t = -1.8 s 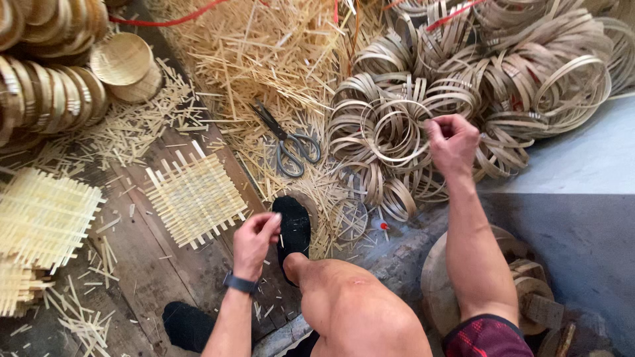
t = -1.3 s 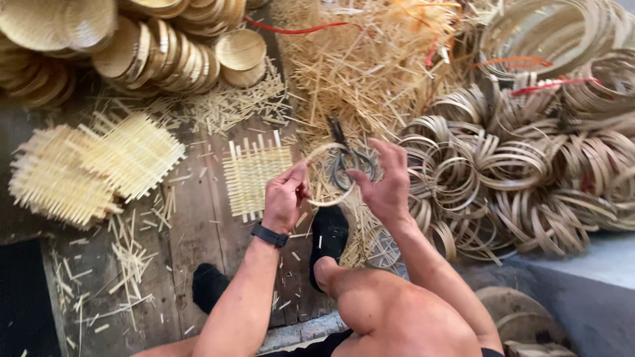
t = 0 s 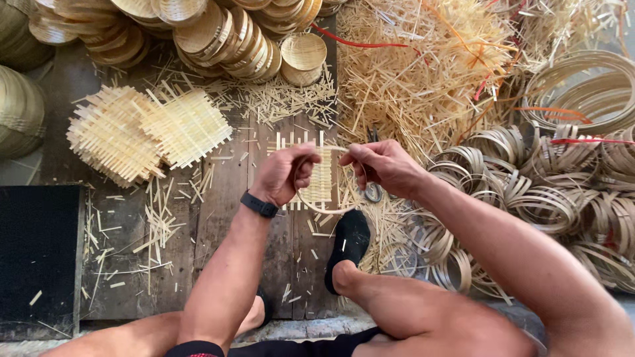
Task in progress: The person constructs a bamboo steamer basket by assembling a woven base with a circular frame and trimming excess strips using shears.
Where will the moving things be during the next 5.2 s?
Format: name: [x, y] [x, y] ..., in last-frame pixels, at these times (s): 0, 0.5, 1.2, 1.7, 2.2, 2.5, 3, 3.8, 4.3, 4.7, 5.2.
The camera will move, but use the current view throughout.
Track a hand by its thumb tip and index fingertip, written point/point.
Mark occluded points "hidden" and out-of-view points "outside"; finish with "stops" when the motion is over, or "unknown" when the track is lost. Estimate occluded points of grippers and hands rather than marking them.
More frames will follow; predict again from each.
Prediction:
thin bamboo ring: [327, 180] [311, 182] [295, 180] [294, 179] [297, 178] [296, 180] [296, 178] [298, 185] [289, 164] [291, 185] [295, 169]
woven bamboo mat: [310, 177] [310, 177] [310, 177] [310, 177] [310, 177] [310, 177] [294, 169] [297, 177] [290, 167] [293, 185] [299, 163]
large dark metal shears: [373, 174] [373, 174] [373, 174] [373, 174] [373, 174] [373, 174] [373, 174] [373, 174] [373, 174] [363, 169] [364, 194]
round wooden mold with block handle: hidden hidden hidden hidden hidden hidden hidden hidden hidden [291, 184] [296, 170]
left hand: [307, 143]/[310, 156] [294, 148]/[285, 161] [272, 174]/[271, 170] [272, 176]/[268, 171] [275, 176]/[270, 171] [273, 172]/[269, 172] [291, 154]/[292, 150] [295, 158]/[292, 164] [286, 176]/[288, 171] [283, 196]/[286, 181] [300, 185]/[300, 165]
right hand: [353, 145]/[345, 165] [331, 151]/[347, 166] [317, 172]/[319, 170] [316, 172]/[319, 170] [317, 171]/[319, 169] [314, 172]/[319, 169] [298, 191]/[298, 207] [312, 165]/[317, 170] [397, 163]/[406, 163] [363, 189]/[377, 174] [353, 207]/[367, 209]

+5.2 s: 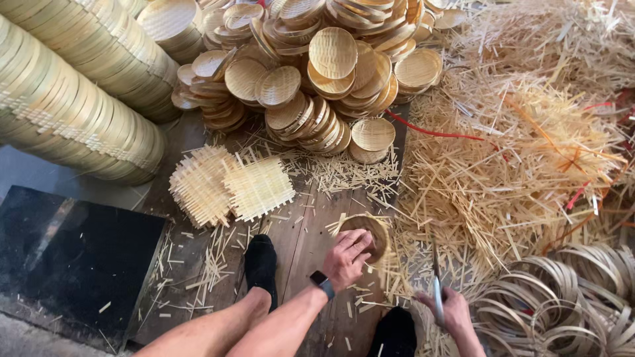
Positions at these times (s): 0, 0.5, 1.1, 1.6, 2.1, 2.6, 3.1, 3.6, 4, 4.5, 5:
thin bamboo ring: [362, 239] [361, 252] [361, 252] [361, 252] [363, 254] [363, 250] [367, 258] [368, 260] [369, 259] [367, 259] [372, 266]
woven bamboo mat: [363, 236] [361, 248] [360, 248] [360, 246] [364, 249] [365, 243] [370, 253] [372, 255] [371, 258] [368, 259] [372, 266]
large dark metal shears: [437, 285] [398, 272] [411, 269] [415, 266] [414, 270] [409, 262] [411, 262] [417, 268] [416, 267] [417, 266] [438, 259]
round wooden mold with block handle: [363, 241] [364, 252] [365, 252] [364, 253] [365, 255] [364, 250] [368, 260] [369, 260] [369, 260] [368, 261] [370, 266]
left hand: [364, 257]/[368, 236] [369, 262]/[363, 240] [375, 262]/[366, 242] [369, 262]/[362, 238] [362, 264]/[370, 245] [368, 262]/[374, 247] [368, 268]/[372, 250] [371, 268]/[373, 250] [369, 272]/[376, 249] [368, 271]/[382, 258] [361, 249]/[360, 248]
right hand: [421, 297]/[438, 304] [400, 289]/[423, 287] [418, 281]/[435, 278] [415, 282]/[441, 277] [418, 282]/[437, 276] [410, 281]/[427, 264] [421, 276]/[435, 267] [431, 282]/[440, 271] [429, 278]/[444, 275] [435, 280]/[443, 277] [401, 270]/[407, 267]

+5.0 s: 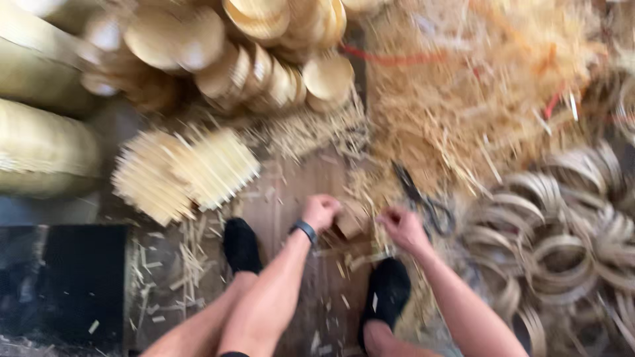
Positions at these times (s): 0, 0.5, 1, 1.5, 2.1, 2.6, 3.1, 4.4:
thin bamboo ring: [352, 220] [350, 226] [347, 226] [346, 229] [304, 188] outside outside hidden
woven bamboo mat: [352, 220] [351, 228] [347, 228] [346, 229] [304, 188] outside outside hidden
round wooden mold with block handle: [351, 220] [351, 222] [348, 222] [352, 235] [369, 232] [348, 231] [334, 227] hidden
woven bamboo mat: [215, 168] [215, 168] [215, 168] [215, 168] [215, 168] [215, 168] [219, 162] [337, 223]
left hand: [339, 205]/[338, 204] [343, 200]/[342, 202] [332, 228]/[337, 229] [338, 210]/[343, 213] [287, 164]/[288, 161] [331, 215]/[343, 223] [231, 182]/[224, 167] [314, 230]/[309, 225]
right hand: [382, 218]/[387, 213] [369, 213]/[367, 218] [366, 224]/[368, 227] [345, 227]/[357, 226] [379, 223]/[372, 228] [369, 220]/[349, 220] [353, 230]/[349, 230] [360, 229]/[367, 219]

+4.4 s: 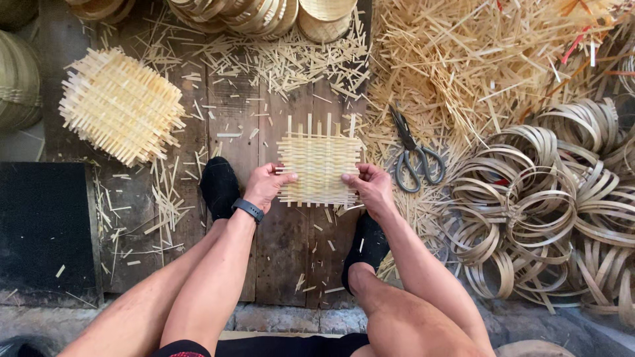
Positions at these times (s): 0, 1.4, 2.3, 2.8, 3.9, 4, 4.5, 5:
left hand: [294, 176]/[288, 169] [290, 173]/[286, 164] [322, 182]/[348, 153] [326, 183]/[339, 153] [294, 173]/[290, 166] [295, 171]/[290, 165] [294, 171]/[289, 162] [289, 166]/[272, 151]
right hand: [344, 176]/[352, 166] [346, 176]/[347, 171] [342, 195]/[351, 184] [343, 195]/[352, 182] [348, 177]/[356, 177] [348, 176]/[354, 178] [346, 175]/[351, 178] [447, 177]/[455, 175]

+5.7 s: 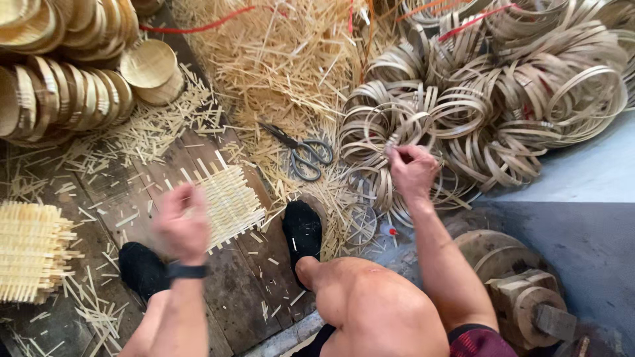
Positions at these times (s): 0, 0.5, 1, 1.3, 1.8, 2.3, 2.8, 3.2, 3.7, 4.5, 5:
thin bamboo ring: hidden [383, 153] [299, 204] [260, 222] [258, 227] [205, 179] [214, 200] [223, 200] stops
left hand: [198, 190]/[193, 186] [309, 161]/[305, 149] [265, 176]/[270, 184] [222, 191]/[222, 197] [192, 169]/[234, 195] [138, 167]/[163, 177] [174, 168]/[170, 182] [190, 197]/[190, 192] [199, 207]/[194, 202] stops
right hand: [389, 150]/[393, 151] [420, 122]/[422, 122] [291, 179]/[290, 169] [248, 203]/[254, 191] [232, 216]/[229, 208] [247, 138]/[239, 158] [216, 159]/[240, 174] [237, 175]/[241, 171] [240, 183]/[240, 176] [244, 186]/[244, 180] [244, 184]/[247, 179]

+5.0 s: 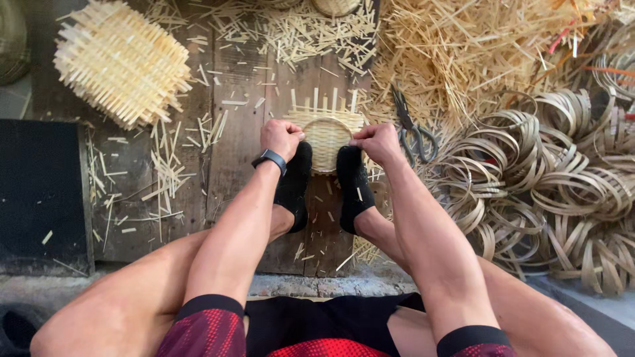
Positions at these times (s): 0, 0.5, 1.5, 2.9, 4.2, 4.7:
large dark metal shears: [410, 126] [410, 126] [410, 126] [382, 144] [377, 144] [369, 143]
woven bamboo mat: [325, 140] [334, 142] [336, 121] [334, 128] [336, 137] [338, 134]
thin bamboo ring: [326, 145] [331, 144] [333, 121] [331, 133] [333, 140] [336, 138]
left hand: [303, 134]/[300, 131] [332, 112]/[336, 114] [330, 134]/[329, 130] [328, 150]/[330, 124] [334, 150]/[341, 128] [342, 154]/[346, 128]
right hand: [353, 141]/[358, 137] [322, 164]/[324, 178] [462, 135]/[469, 136] [394, 153]/[407, 147] [383, 155]/[406, 147] [383, 151]/[397, 139]

